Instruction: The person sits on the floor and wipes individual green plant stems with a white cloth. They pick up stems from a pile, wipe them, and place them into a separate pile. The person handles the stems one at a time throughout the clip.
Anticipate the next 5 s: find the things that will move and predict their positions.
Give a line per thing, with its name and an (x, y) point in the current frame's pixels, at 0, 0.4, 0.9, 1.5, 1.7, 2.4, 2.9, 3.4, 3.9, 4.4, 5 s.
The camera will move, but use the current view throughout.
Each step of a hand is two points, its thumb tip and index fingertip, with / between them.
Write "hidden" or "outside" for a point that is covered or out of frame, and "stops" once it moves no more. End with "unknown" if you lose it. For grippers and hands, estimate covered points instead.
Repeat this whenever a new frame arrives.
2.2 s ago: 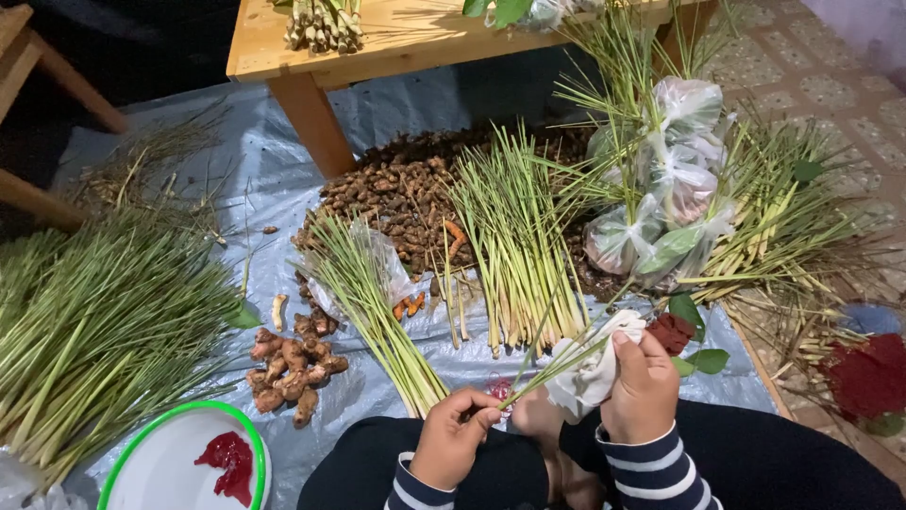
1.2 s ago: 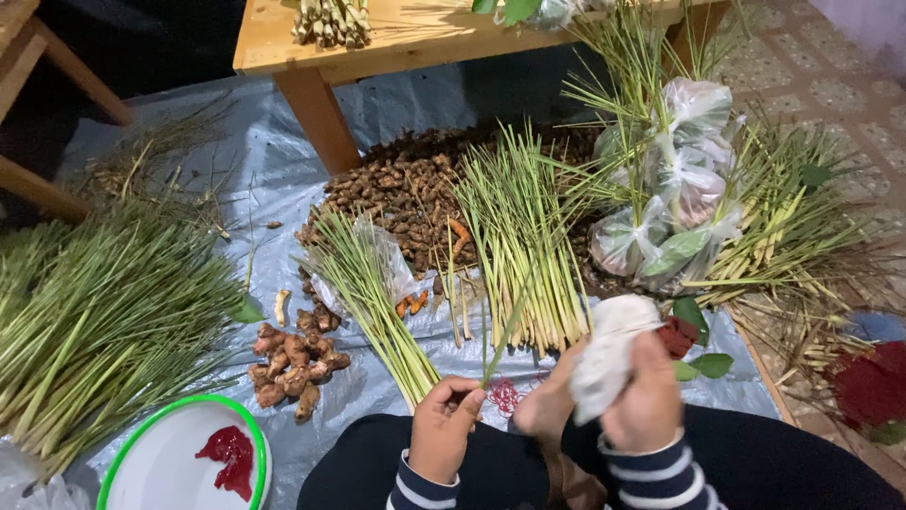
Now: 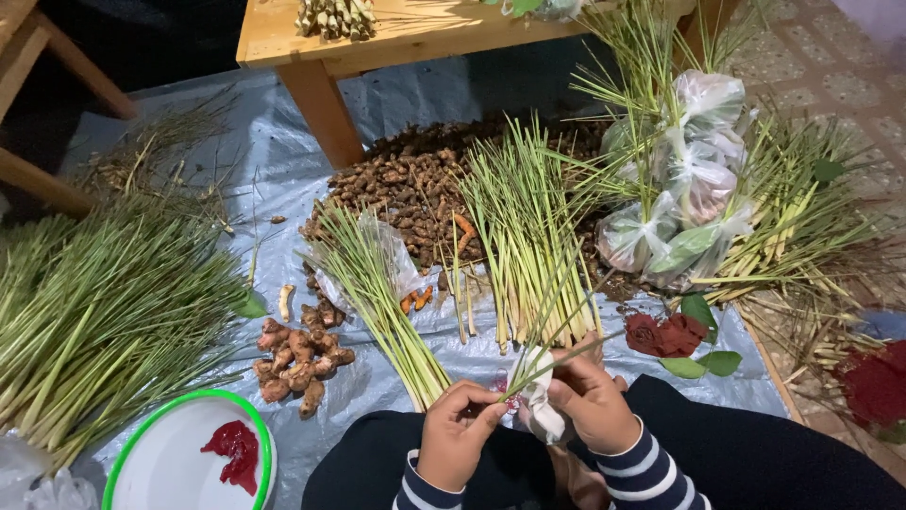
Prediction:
white cloth: (537, 394) (530, 401) (530, 403) (603, 369) (657, 356) (535, 400) (525, 401) (580, 377) (631, 348) (470, 370) (474, 371)
thin lemongrass stem: (527, 380) (535, 384) (537, 380) (538, 378) (511, 379) (517, 360) (507, 365) (537, 368) (478, 336) (508, 337) (485, 302)
left hand: (502, 403)/(500, 401) (505, 407)/(503, 403) (507, 405)/(505, 406) (501, 400)/(497, 401) (495, 395)/(493, 396) (491, 394)/(496, 396) (493, 394)/(496, 394) (499, 395)/(501, 401) (485, 368)/(476, 340) (498, 380)/(486, 349) (495, 386)/(501, 389)
right hand: (548, 384)/(534, 361) (540, 391)/(535, 382) (535, 392)/(533, 384) (643, 340)/(635, 330) (685, 340)/(691, 321) (546, 372)/(538, 350) (522, 380)/(530, 378) (605, 343)/(597, 331) (679, 319)/(643, 298) (491, 366)/(485, 358) (487, 363)/(476, 364)

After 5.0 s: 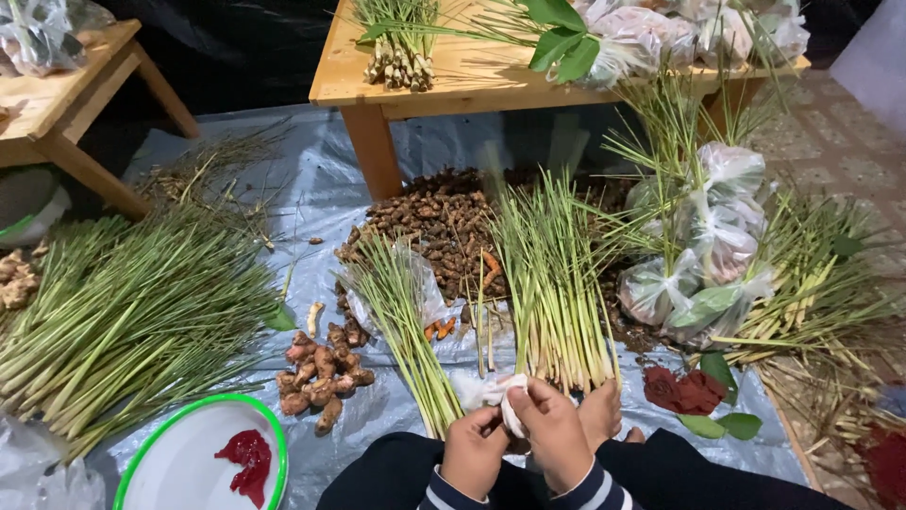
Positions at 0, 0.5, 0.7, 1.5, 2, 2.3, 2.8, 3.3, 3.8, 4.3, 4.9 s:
white cloth: (498, 397) (542, 369) (509, 403) (503, 395) (501, 411) (492, 409) (529, 415) (529, 423) (500, 421) (536, 426) (503, 408)
thin lemongrass stem: (512, 333) (554, 309) (509, 307) (507, 284) (439, 364) (426, 369) (403, 362) (385, 373) (376, 371) (423, 357) (433, 371)
left hand: (515, 417)/(520, 420) (539, 433)/(544, 451) (514, 429)/(518, 449) (515, 427)/(514, 439) (471, 390)/(474, 371) (471, 388)/(476, 392) (452, 387)/(460, 398) (411, 384)/(421, 379) (415, 384)/(424, 380) (431, 390)/(443, 397) (489, 406)/(477, 401)
right hand: (512, 390)/(500, 391) (558, 327)/(531, 341) (517, 376)/(499, 386) (511, 362)/(496, 375) (499, 411)/(499, 413) (491, 413)/(494, 422) (483, 425)/(476, 416) (582, 378)/(611, 383) (508, 429)/(504, 413) (543, 382)/(545, 368) (528, 391)/(531, 407)

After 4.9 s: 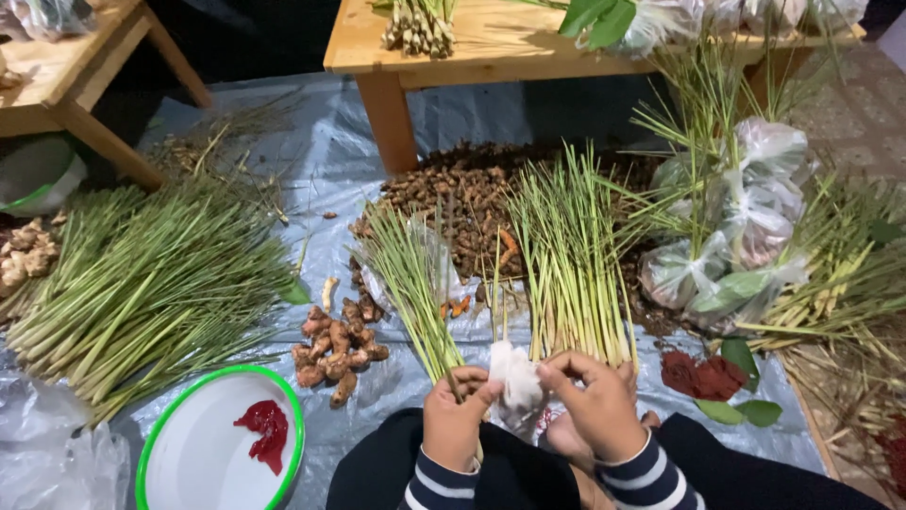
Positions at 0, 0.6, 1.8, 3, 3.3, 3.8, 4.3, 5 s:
white cloth: (515, 385) (543, 385) (485, 423) (505, 451) (503, 429) (508, 436) (554, 371) (588, 360)
thin lemongrass stem: (444, 347) (470, 345) (439, 333) (439, 340) (435, 341) (498, 323) (584, 320) (639, 316)
left hand: (500, 383)/(488, 378) (507, 389)/(503, 395) (467, 373)/(468, 400) (478, 368)/(474, 375) (458, 359)/(465, 351) (508, 383)/(517, 365) (559, 436)/(544, 445) (568, 456)/(563, 442)
right hand: (541, 370)/(543, 386) (569, 369)/(577, 353) (475, 414)/(478, 384) (503, 396)/(495, 417) (507, 406)/(495, 400) (515, 387)/(495, 375) (575, 392)/(575, 394) (617, 347)/(599, 353)

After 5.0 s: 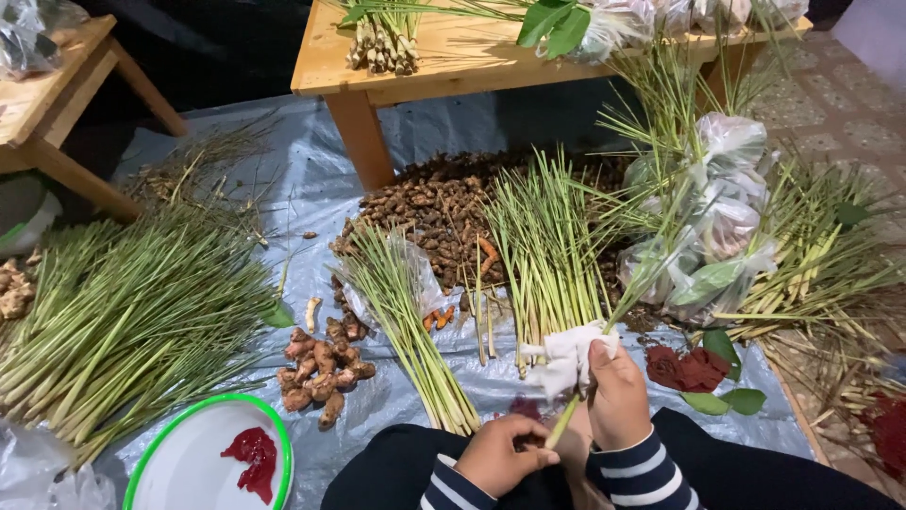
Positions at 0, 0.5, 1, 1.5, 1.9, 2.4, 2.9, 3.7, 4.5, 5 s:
white cloth: (571, 358) (518, 388) (501, 394) (503, 418) (489, 455) (505, 454) (537, 367) (542, 372) (648, 409) (669, 407)
thin lemongrass stem: (617, 312) (551, 310) (521, 302) (472, 347) (421, 354) (442, 347) (478, 351) (489, 377) (395, 346) hidden
left hand: (558, 457)/(553, 442) (546, 448)/(553, 453) (540, 440)/(545, 438) (487, 388)/(496, 375) (428, 377)/(439, 374) (470, 378)/(482, 377) (507, 398)/(511, 401) (504, 409)/(510, 408) (409, 368)/(382, 343) (448, 345)/(449, 349)
right hand: (597, 343)/(581, 351) (545, 368)/(540, 364) (523, 374)/(513, 384) (504, 388)/(493, 409) (479, 429)/(485, 444) (508, 428)/(509, 431) (573, 388)/(563, 394) (570, 355)/(558, 369) (676, 399)/(667, 387) (699, 396)/(688, 375)

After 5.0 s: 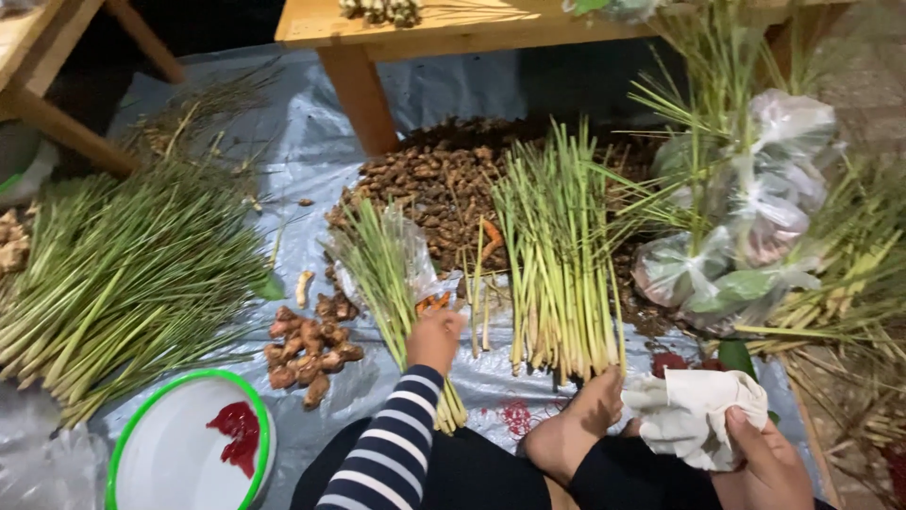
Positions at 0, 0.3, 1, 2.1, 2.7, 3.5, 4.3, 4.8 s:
white cloth: (694, 414) (690, 416) (692, 414) (497, 418) (561, 355) (537, 357) (527, 385) (527, 419)
thick lemongrass stem: hidden hidden (525, 287) (432, 313) (419, 307) (430, 308) (457, 297) (483, 319)
left hand: (457, 319)/(458, 324) (553, 336)/(537, 327) (522, 324)/(525, 319) (480, 359)/(491, 366) (486, 366)/(498, 356) (485, 365)/(496, 355) (494, 372)/(502, 365) (500, 378)/(513, 378)
right hand: (731, 408)/(720, 380) (728, 406)/(719, 386) (729, 410)/(717, 388) (523, 401)/(515, 389) (529, 394)/(524, 359) (554, 381)/(556, 352) (508, 400)/(507, 373) (506, 411)/(517, 401)

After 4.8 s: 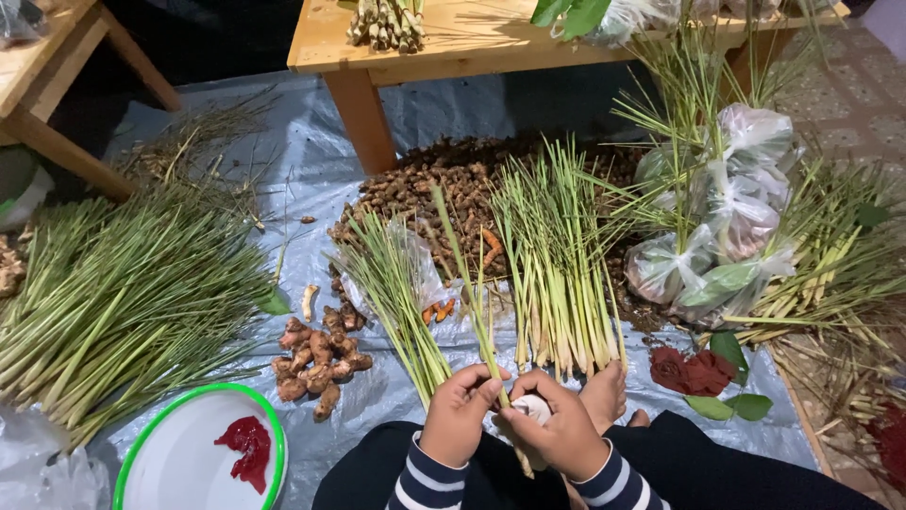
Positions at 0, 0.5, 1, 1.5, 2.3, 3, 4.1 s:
white cloth: (525, 417) (530, 404) (532, 411) (524, 407) (509, 343) (495, 369) (479, 417)
thick lemongrass stem: (478, 323) (459, 308) (408, 315) (401, 316) (343, 311) (414, 303) (366, 307)
peeled lemongrass sheath strip: hidden hidden (502, 396) (516, 366) (498, 291) hidden hidden
left hand: (498, 378)/(510, 378) (493, 376)/(502, 375) (459, 360)/(469, 358) (483, 364)/(480, 357) (407, 344)/(402, 327) (465, 355)/(468, 348) (476, 362)/(469, 353)
right hand: (505, 410)/(515, 401) (507, 396)/(509, 396) (530, 379)/(516, 373) (524, 384)/(517, 389) (509, 300)/(512, 293) (476, 383)/(467, 363) (489, 394)/(485, 381)

